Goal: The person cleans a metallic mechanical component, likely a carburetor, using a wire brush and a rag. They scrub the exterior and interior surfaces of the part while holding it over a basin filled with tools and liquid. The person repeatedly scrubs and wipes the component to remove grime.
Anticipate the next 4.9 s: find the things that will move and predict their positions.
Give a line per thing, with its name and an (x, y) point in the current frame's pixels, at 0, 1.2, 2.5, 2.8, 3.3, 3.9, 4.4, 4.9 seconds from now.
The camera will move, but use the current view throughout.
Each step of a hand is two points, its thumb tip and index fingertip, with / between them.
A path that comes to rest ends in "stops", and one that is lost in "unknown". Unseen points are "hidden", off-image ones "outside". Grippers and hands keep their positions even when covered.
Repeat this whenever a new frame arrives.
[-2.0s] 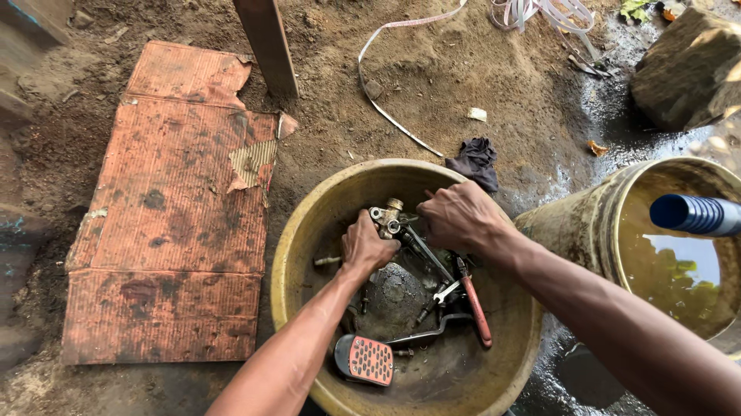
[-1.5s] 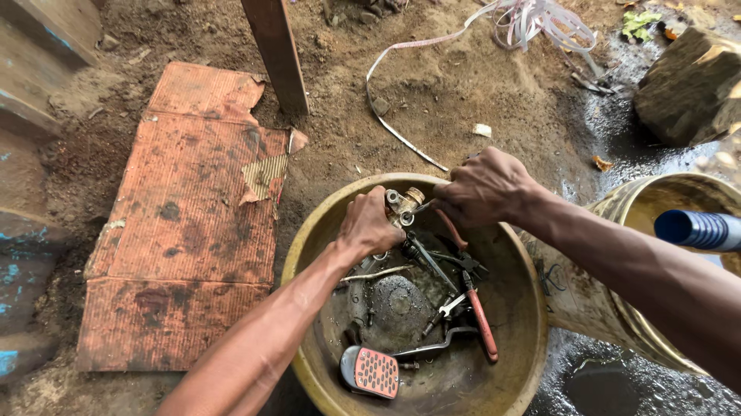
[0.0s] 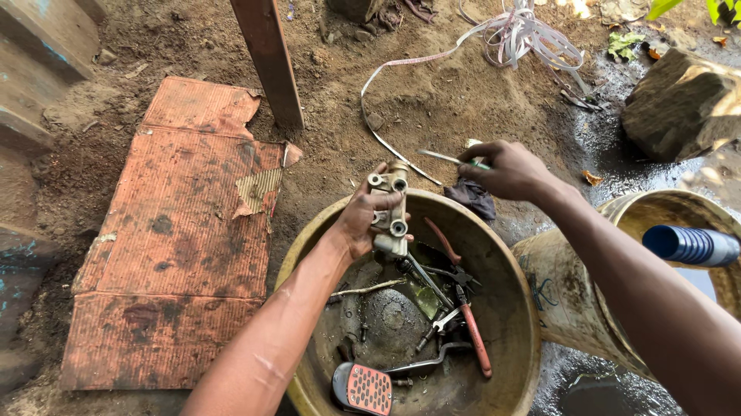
metal cylinder component with ports: (394, 209) (355, 174) (347, 143) (340, 140) (357, 144) (357, 137) (357, 145) (362, 133)
green-handled screwdriver: (463, 162) (423, 200) (388, 209) (399, 191) (410, 198) (419, 186) (411, 193) (403, 180)
left hand: (400, 197)/(385, 163) (358, 151)/(356, 157) (366, 149)/(357, 162) (360, 134)/(352, 144) (376, 143)/(372, 140) (375, 130)/(370, 135) (376, 138)/(370, 152) (384, 127)/(375, 145)
right hand: (456, 168)/(455, 161) (412, 197)/(411, 203) (395, 213)/(393, 232) (403, 197)/(394, 219) (409, 198)/(414, 219) (424, 188)/(433, 220) (417, 192)/(425, 218) (402, 177)/(416, 208)

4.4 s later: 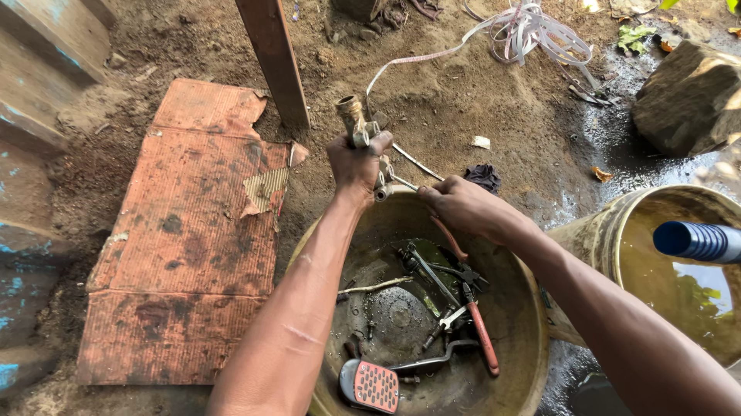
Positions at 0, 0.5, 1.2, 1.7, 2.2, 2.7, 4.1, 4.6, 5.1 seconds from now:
metal cylinder component with ports: (366, 143) (371, 131) (378, 185) (378, 205) (383, 238) (383, 259) (380, 263) (383, 263) (374, 260)
green-handled screwdriver: (419, 191) (413, 179) (495, 177) (444, 252) (423, 263) (424, 299) (418, 313) stops
pliers with curved reddish handle: (460, 255) (460, 255) (460, 255) (460, 255) (460, 255) (443, 249) (410, 250) (398, 273) (398, 273)
left hand: (385, 136)/(379, 150) (392, 125)/(383, 143) (394, 168)/(386, 169) (383, 187)/(387, 192) (410, 224)/(403, 227) (408, 254)/(398, 253) (393, 232)/(385, 252) (392, 234)/(387, 250) (380, 226)/(381, 240)
right hand: (425, 189)/(434, 215) (411, 174)/(424, 205) (491, 176)/(477, 176) (455, 261)/(450, 242) (435, 280)/(432, 260) (420, 303)/(430, 287) (417, 254)/(432, 265) (429, 252)/(441, 259) (409, 256)/(420, 260)

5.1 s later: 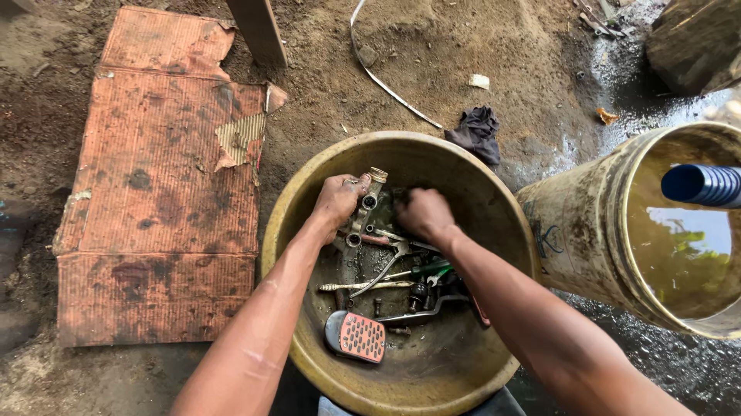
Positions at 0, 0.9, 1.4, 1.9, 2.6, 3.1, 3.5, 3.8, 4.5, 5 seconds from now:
metal cylinder component with ports: (362, 214) (358, 209) (364, 220) (365, 236) (368, 212) (364, 216) (367, 218) (366, 217) (374, 225) (372, 217)
pale thin cleaning brush: (365, 285) (430, 203) (457, 226) (440, 175) (453, 203) (461, 219) (430, 271) stops
left hand: (368, 177)/(370, 192) (361, 174)/(360, 192) (364, 179)/(368, 202) (383, 197)/(369, 222) (367, 178)/(367, 200) (365, 184)/(345, 183) (364, 194)/(371, 196) (360, 189)/(367, 192) (367, 182)/(379, 194) (363, 181)/(375, 197)
right hand: (400, 208)/(411, 211) (430, 193)/(426, 192) (414, 217)/(414, 217) (395, 213)/(393, 210) (384, 202)/(389, 208) (429, 210)/(422, 197) (433, 216)/(426, 207) (418, 197)/(429, 202) (386, 198)/(362, 195) (406, 216)/(373, 193)

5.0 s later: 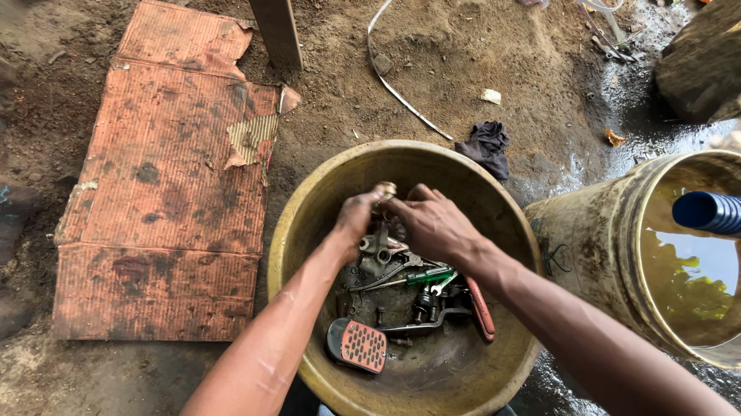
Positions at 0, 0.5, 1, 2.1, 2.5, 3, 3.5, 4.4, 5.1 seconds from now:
metal cylinder component with ports: (382, 225) (380, 219) (382, 222) (368, 242) (403, 223) (403, 211) (380, 206) (376, 223) (381, 220)
left hand: (376, 189)/(386, 206) (379, 192)/(357, 191) (382, 195)/(368, 193) (393, 217)/(408, 219) (388, 234)/(387, 226) (388, 225)/(386, 217) (396, 204)/(384, 190) (397, 223)/(407, 211) (376, 186)/(386, 196)
right hand: (418, 227)/(386, 202) (403, 221)/(397, 199) (392, 215)/(395, 199) (400, 224)/(402, 201) (416, 201)/(419, 225) (412, 183)/(409, 201) (406, 209)/(411, 225) (414, 202)/(408, 198) (406, 202)/(402, 221)

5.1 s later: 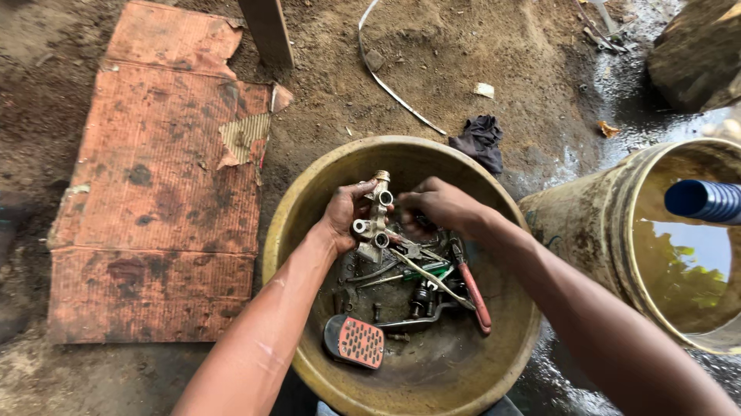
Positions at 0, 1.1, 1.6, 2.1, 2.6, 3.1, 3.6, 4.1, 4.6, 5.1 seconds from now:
metal cylinder component with ports: (377, 217) (380, 217) (383, 217) (385, 208) (391, 193) (383, 200) (411, 161) (420, 142) (452, 177) (450, 182)
left hand: (372, 183)/(382, 192) (369, 185)/(387, 192) (372, 186)/(389, 194) (385, 178)/(390, 185) (399, 198)/(394, 199) (394, 210)/(392, 199) (404, 156)/(409, 142) (417, 178)/(404, 153) (432, 259)/(413, 251) (477, 268)/(463, 269)
right hand: (403, 198)/(399, 218) (421, 188)/(418, 206) (395, 185)/(398, 190) (433, 208)/(433, 210) (423, 229)/(423, 221) (418, 242)/(417, 228) (438, 156)/(444, 151) (425, 138)/(448, 109) (429, 181)/(447, 136) (428, 187)/(442, 136)

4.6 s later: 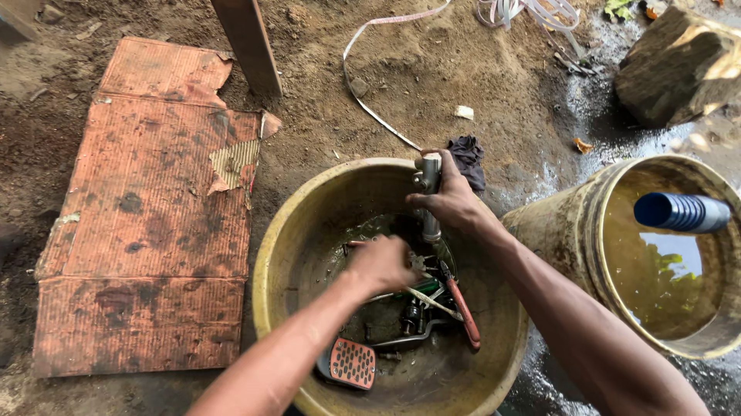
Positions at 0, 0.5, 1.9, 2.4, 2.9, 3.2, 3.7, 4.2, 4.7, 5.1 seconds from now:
metal cylinder component with ports: (430, 194) (428, 198) (444, 183) (419, 176) (453, 160) (436, 188) (457, 180) (499, 182) (513, 130) (485, 162)
red-handled combination pliers: (457, 299) (461, 296) (379, 230) (368, 219) (367, 226) (378, 223) (366, 230) (366, 228) (362, 237) (354, 247)
left hand: (416, 274)/(398, 267) (461, 281)/(447, 283) (387, 236)/(371, 224) (372, 219)/(365, 219) (379, 231)/(364, 232) (376, 229)/(370, 230) (376, 244)/(368, 242) (360, 240)/(361, 239) (361, 247)/(357, 246) (356, 260)/(353, 255)
right hand: (408, 198)/(423, 155) (408, 205)/(418, 155) (434, 195)/(459, 125) (405, 201)/(423, 137) (436, 180)/(470, 124) (417, 210)/(433, 145) (441, 196)/(477, 140) (458, 196)/(520, 134) (467, 158)/(562, 91) (458, 180)/(520, 114)

